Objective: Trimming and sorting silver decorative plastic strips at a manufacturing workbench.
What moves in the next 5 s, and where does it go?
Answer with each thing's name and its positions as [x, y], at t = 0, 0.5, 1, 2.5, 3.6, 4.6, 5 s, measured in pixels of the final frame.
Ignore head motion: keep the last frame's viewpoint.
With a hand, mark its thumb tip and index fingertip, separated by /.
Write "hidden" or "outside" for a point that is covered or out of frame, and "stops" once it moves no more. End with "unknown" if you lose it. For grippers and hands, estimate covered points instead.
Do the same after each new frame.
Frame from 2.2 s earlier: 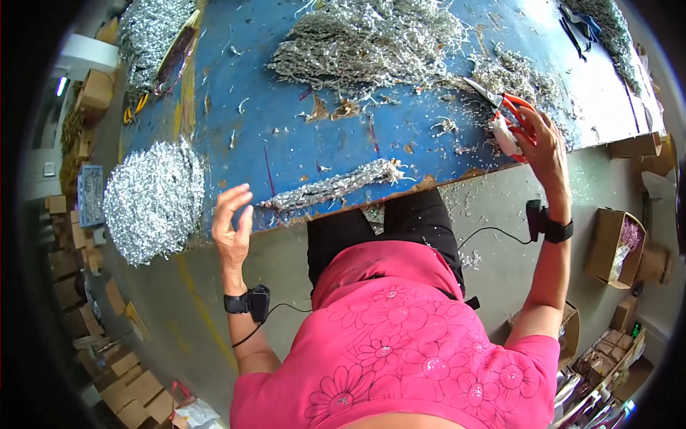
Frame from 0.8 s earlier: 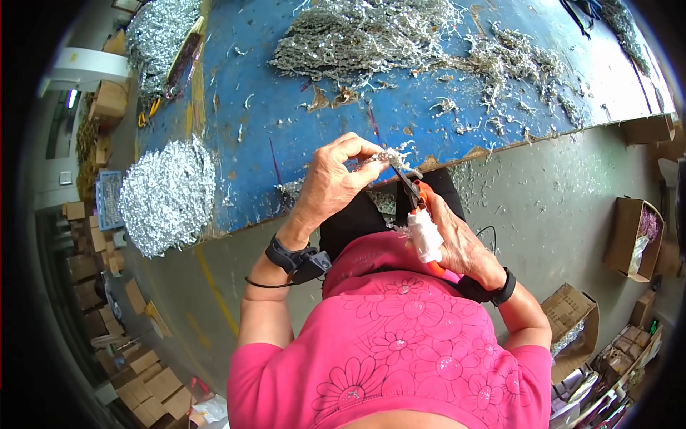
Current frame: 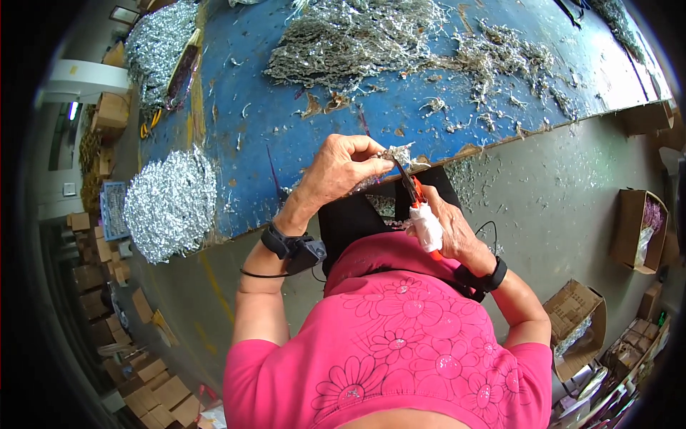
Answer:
red-handled scissors with white wrapping: [419, 204] [419, 202] [421, 205] [479, 136] [472, 123] stops
bundle of silver strips: [362, 180] [363, 179] [363, 186] [344, 174] [324, 181] stops
left hand: [388, 164]/[386, 162] [387, 163]/[383, 161] [391, 171]/[390, 169] [341, 158]/[340, 138] [280, 201]/[276, 196] [269, 209]/[265, 203] [265, 207]/[262, 198]
right hand: [408, 227]/[414, 182] [410, 221]/[419, 187] [410, 222]/[415, 183] [482, 157]/[491, 122] [387, 170]/[368, 152] [398, 180]/[389, 160] [395, 174]/[391, 156]

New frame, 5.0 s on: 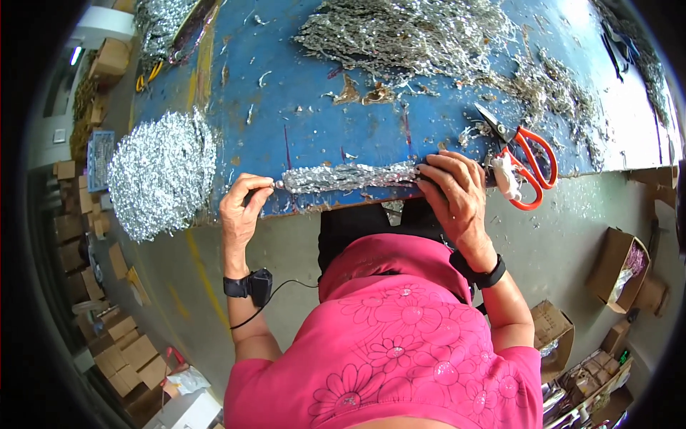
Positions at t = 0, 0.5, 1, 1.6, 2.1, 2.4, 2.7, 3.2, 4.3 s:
bundle of silver strips: [348, 177] [325, 172] [323, 167] [321, 166] [322, 165] [321, 164] [321, 164] [320, 164] [359, 160]
left hand: [270, 190]/[268, 181] [394, 172]/[395, 160] [387, 149]/[384, 149] [388, 153]/[385, 153] [389, 153]/[383, 154] [388, 156]/[382, 155] [386, 148]/[380, 152] [387, 151]/[381, 151] [294, 132]/[296, 121]
right hand: [424, 185]/[426, 167] [424, 179]/[424, 163] [419, 175]/[424, 155] [413, 163]/[419, 157] [417, 164]/[424, 158] [418, 160]/[421, 147] [410, 163]/[414, 147] [408, 165]/[413, 147] [418, 163]/[420, 134]

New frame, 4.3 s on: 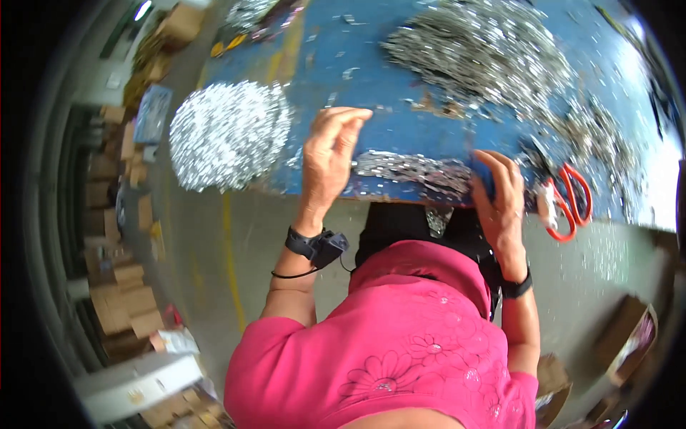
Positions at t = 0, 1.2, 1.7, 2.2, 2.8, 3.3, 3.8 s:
left hand: [362, 132]/[364, 122] [178, 105]/[175, 104] [376, 51]/[382, 40] [371, 64]/[369, 58] outside unknown
right hand: [464, 182]/[471, 156] [452, 216]/[452, 201] [462, 207]/[463, 195] [459, 204]/[462, 193] [458, 203]/[461, 193] [458, 202]/[462, 192] [459, 191]/[471, 156]

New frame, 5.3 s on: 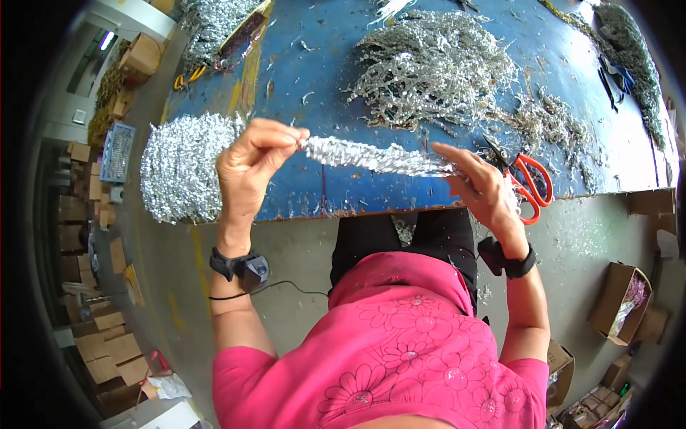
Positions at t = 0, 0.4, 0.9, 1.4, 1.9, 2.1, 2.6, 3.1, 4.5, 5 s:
bundle of silver strips: [375, 158] [391, 185] [376, 174] [380, 180] [369, 186] [378, 194] [395, 195] [387, 183] stops
left hand: [295, 150]/[292, 147] [321, 193]/[324, 183] [322, 185]/[320, 173] [316, 182]/[311, 168] [333, 189]/[343, 167] [346, 202]/[361, 182] [328, 200]/[330, 190] [329, 189]/[332, 182] [311, 195]/[314, 190] [313, 193]/[314, 186]
right hand: [450, 180]/[438, 148] [461, 191]/[454, 158] [414, 159]/[416, 153] [457, 165]/[444, 155] [383, 247]/[399, 142] [363, 211]/[354, 174] [446, 204]/[434, 182] [441, 190]/[435, 163] [485, 186]/[491, 160] [531, 195]/[537, 177]

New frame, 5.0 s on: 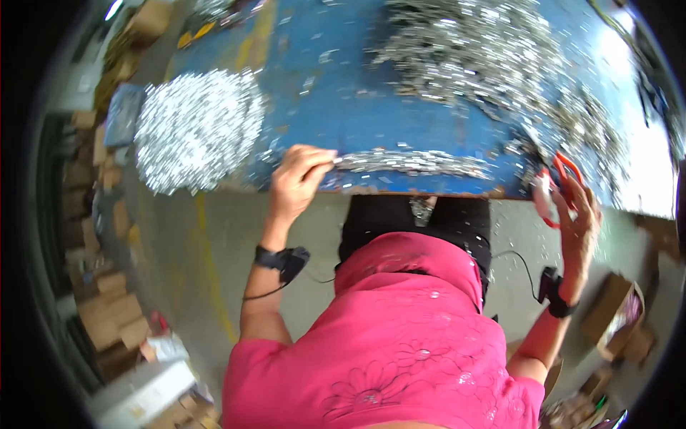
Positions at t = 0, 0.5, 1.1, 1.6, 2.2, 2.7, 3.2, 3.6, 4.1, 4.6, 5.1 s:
red-handled scissors with white wrapping: [553, 177] [551, 174] [547, 177] [584, 197] [476, 242] [472, 227] [470, 223] [472, 221] [471, 221] [536, 190] [525, 196]
bundle of silver strips: [413, 163] [407, 163] [424, 163] [405, 164] [408, 163] [432, 171] [433, 174] [433, 184] [431, 188] [443, 162] [452, 161]
left hand: [325, 164]/[328, 157] [327, 168]/[328, 162] [388, 164]/[396, 152] [447, 172]/[452, 158] [449, 161]/[452, 152] [454, 179]/[452, 171] [465, 179]/[460, 175] [463, 179]/[457, 177] [462, 183]/[451, 180] [456, 157]/[451, 144] [453, 140]/[458, 134]
right hand: [558, 195]/[567, 178] [556, 189]/[566, 177] [553, 198]/[567, 187] [572, 226]/[577, 202] [453, 274]/[470, 227] [441, 261]/[478, 204] [449, 240]/[472, 204] [456, 238]/[474, 214] [455, 233]/[473, 215] [527, 207]/[551, 187] [508, 202]/[511, 184]

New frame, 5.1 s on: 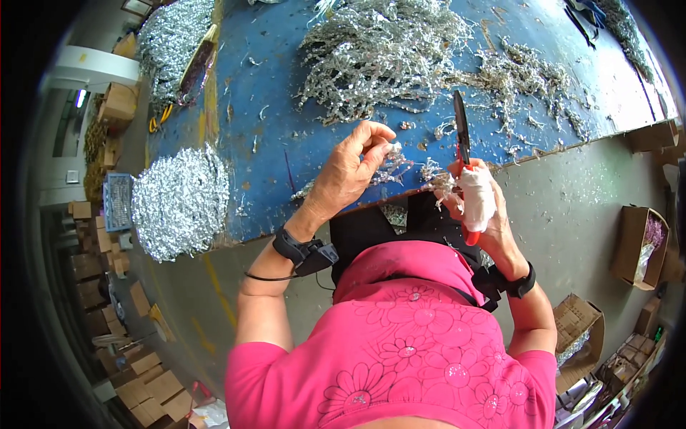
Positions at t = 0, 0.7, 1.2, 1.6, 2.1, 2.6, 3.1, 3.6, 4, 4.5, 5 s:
red-handled scissors with white wrapping: [469, 172] [441, 150] [445, 159] [448, 171] [464, 161] [479, 173] [486, 189] [453, 212] [445, 213] [464, 213] [479, 200]
bundle of silver strips: [381, 166] [369, 168] [369, 169] [376, 163] [401, 140] stops
left hand: [385, 147]/[389, 139] [398, 166]/[399, 153] [401, 165]/[398, 152] [385, 145]/[384, 132] [414, 180]/[410, 168] [401, 166]/[407, 164] [410, 185]/[414, 182] [406, 168]/[406, 161] [410, 174]/[409, 165] [405, 174]/[407, 161] [465, 235]/[476, 207]
right hand: [456, 183]/[455, 165] [415, 171]/[429, 142] [422, 168]/[426, 149] [418, 182]/[424, 156] [452, 162]/[448, 143] [455, 202]/[474, 154] [446, 217]/[460, 168] [432, 239]/[458, 187] [432, 226]/[450, 192] [441, 231]/[452, 203] [474, 224]/[440, 214]

